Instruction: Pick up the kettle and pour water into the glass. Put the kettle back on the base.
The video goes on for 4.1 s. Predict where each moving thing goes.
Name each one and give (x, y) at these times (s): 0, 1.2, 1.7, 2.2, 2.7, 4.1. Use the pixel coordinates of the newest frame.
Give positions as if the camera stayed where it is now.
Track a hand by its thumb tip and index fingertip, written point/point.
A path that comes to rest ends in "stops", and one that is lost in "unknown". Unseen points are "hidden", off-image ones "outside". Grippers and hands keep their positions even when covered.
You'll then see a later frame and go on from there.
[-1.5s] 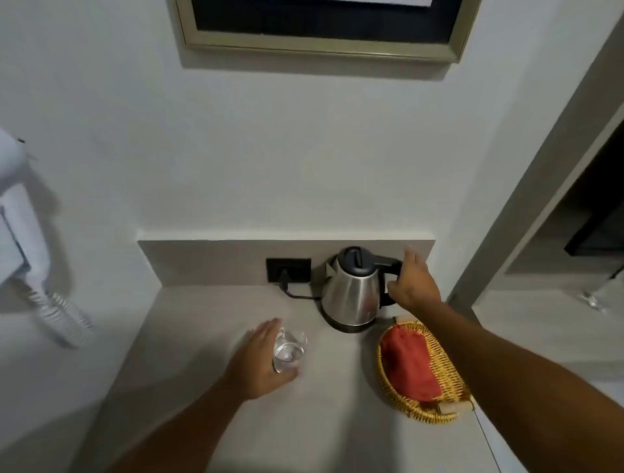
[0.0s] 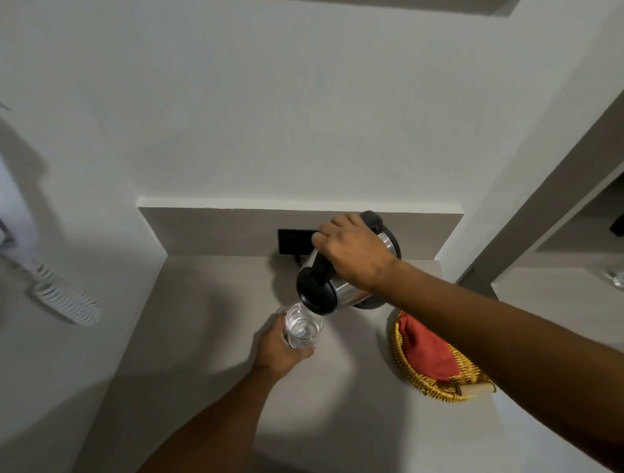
steel electric kettle: (343, 272) (363, 252) (364, 243) (364, 246) (354, 274) (374, 262)
right hand: (326, 255)/(321, 247) (319, 229)/(316, 230) (320, 220)/(319, 222) (319, 224)/(317, 224) (343, 250)/(337, 243) (414, 255)/(413, 239)

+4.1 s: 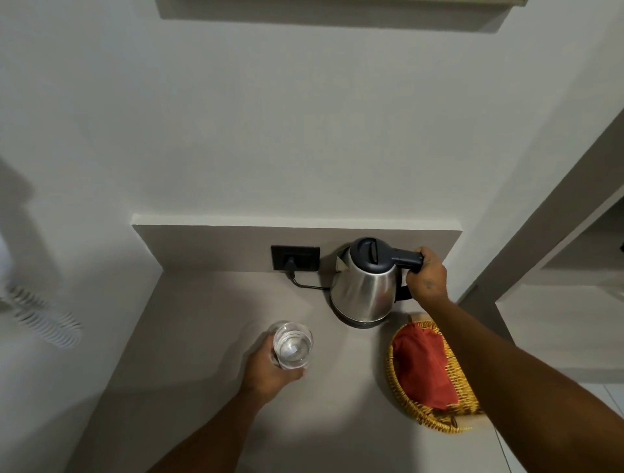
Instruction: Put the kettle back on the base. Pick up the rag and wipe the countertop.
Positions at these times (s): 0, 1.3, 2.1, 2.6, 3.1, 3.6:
clear drinking glass: (292, 345) (292, 346) (243, 331) (254, 347) (294, 344) (291, 345)
red rag: (423, 366) (344, 363) (334, 347) (298, 331) (342, 348) (353, 336)
left hand: (305, 382)/(293, 336) (310, 368)/(292, 327) (263, 350)/(240, 319) (274, 368)/(252, 332) (313, 366)/(294, 328) (309, 368)/(291, 328)
right hand: (409, 274)/(408, 257) (329, 379)/(342, 350) (323, 362)/(328, 333) (280, 346)/(285, 321) (330, 360)/(341, 342) (343, 349)/(358, 328)

